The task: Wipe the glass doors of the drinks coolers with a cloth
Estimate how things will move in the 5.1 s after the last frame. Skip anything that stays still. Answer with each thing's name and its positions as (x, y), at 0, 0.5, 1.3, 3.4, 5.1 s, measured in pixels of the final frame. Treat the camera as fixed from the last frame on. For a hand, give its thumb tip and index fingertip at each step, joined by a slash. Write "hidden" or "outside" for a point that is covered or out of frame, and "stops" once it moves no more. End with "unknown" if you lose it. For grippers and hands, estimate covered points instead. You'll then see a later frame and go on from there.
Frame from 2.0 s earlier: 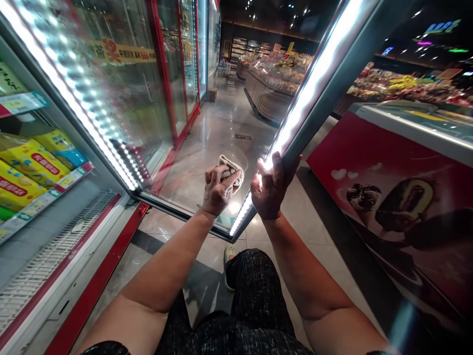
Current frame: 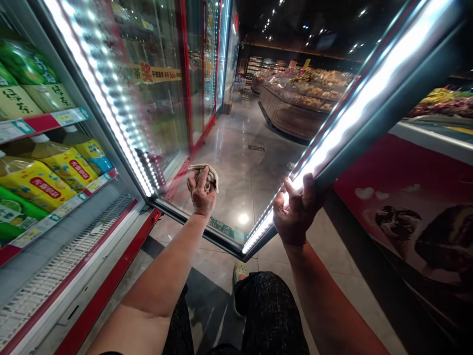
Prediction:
beige and brown cloth: (205, 178) (205, 181) (186, 169) (156, 159) (131, 144)
left hand: (210, 185)/(208, 171) (208, 184)/(204, 169) (190, 176)/(187, 162) (158, 159)/(149, 148) (136, 145)/(127, 136)

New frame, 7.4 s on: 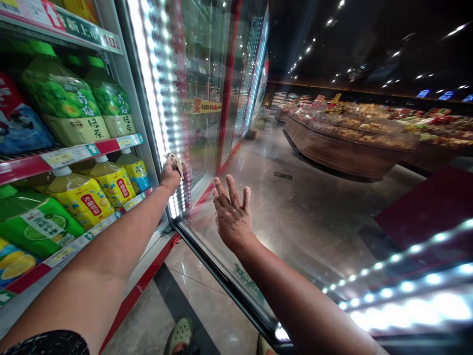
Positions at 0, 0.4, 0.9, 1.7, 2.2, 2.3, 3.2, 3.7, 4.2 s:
beige and brown cloth: (176, 165) (180, 167) (183, 167) (194, 172) (192, 172) (193, 175) (215, 179) (221, 180) (225, 182)
glass cooler door with LED strips: (272, 151) (270, 152) (273, 150) (268, 147) (268, 145) (269, 144) (277, 141) (272, 138) (263, 132)
right hand: (221, 208)/(210, 195) (221, 208)/(210, 194) (220, 207)/(210, 194) (227, 207)/(214, 189) (232, 207)/(218, 186) (232, 207)/(218, 187) (238, 209)/(225, 188) (235, 205)/(225, 181) (224, 198)/(215, 185)

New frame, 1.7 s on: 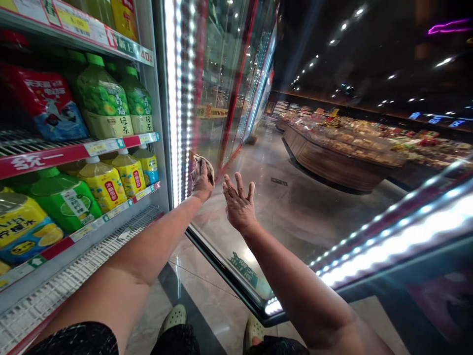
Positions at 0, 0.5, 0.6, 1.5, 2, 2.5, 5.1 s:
beige and brown cloth: (203, 170) (201, 169) (202, 172) (222, 177) (228, 177) (231, 179) (294, 209)
glass cooler door with LED strips: (270, 153) (269, 151) (270, 151) (277, 149) (273, 146) (266, 141) hidden
left hand: (213, 176)/(203, 158) (213, 178)/(203, 161) (214, 180)/(203, 162) (227, 185)/(224, 168) (234, 184)/(233, 170) (230, 194)/(212, 168) unknown
right hand: (231, 201)/(221, 185) (235, 201)/(224, 183) (235, 201)/(224, 183) (240, 203)/(230, 185) (239, 199)/(232, 178) (229, 192)/(222, 181) (287, 221)/(277, 207)

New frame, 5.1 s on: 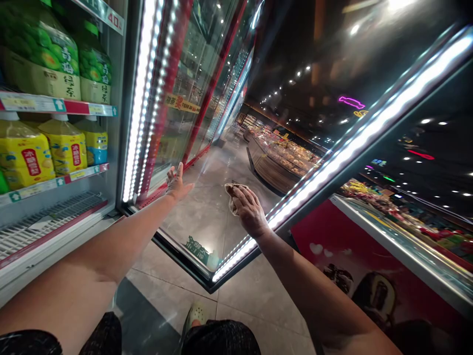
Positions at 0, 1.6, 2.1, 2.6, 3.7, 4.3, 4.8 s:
beige and brown cloth: (238, 198) (261, 203) (252, 191) (238, 185) (213, 169) (197, 151) (187, 153)
right hand: (232, 207)/(226, 196) (259, 207)/(254, 196) (247, 201)/(239, 186) (237, 192)/(230, 177) (210, 174)/(201, 162) (191, 160)/(184, 151) (181, 157)/(175, 149)

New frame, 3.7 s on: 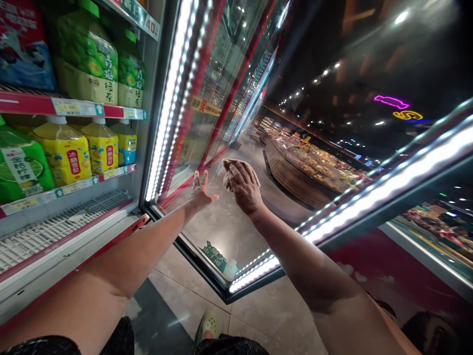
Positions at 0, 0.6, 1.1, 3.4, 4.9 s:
beige and brown cloth: (238, 175) (222, 154) (210, 156) (176, 130) (202, 138)
glass cooler door with LED strips: (257, 148) (256, 151) (255, 153) (238, 155) (254, 152)
left hand: (219, 197)/(206, 171) (217, 196)/(204, 171) (216, 196)/(203, 175) (209, 194)/(189, 169) (207, 193)/(187, 167)
right hand: (234, 180)/(226, 166) (215, 164)/(208, 154) (204, 160)/(199, 152) (168, 135)/(163, 127) (197, 143)/(190, 133)

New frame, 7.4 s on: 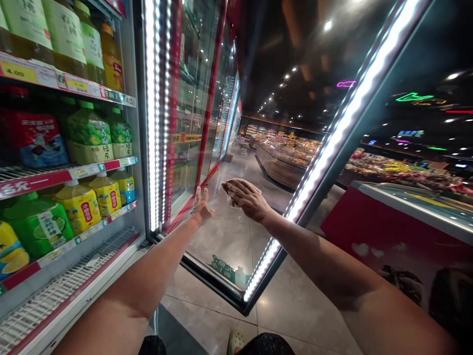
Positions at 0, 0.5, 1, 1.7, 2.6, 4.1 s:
beige and brown cloth: (239, 191) (250, 198) (263, 202) (269, 198) (266, 177) (236, 168)
left hand: (213, 211)/(207, 189) (214, 212)/(206, 189) (214, 212)/(206, 189) (215, 212)/(206, 190) (214, 212)/(206, 190) (212, 195)/(197, 173)
right hand: (237, 199)/(225, 189) (247, 205)/(237, 191) (262, 211)/(259, 193) (267, 206)/(267, 186) (260, 188)/(257, 170) (230, 174)/(224, 161)

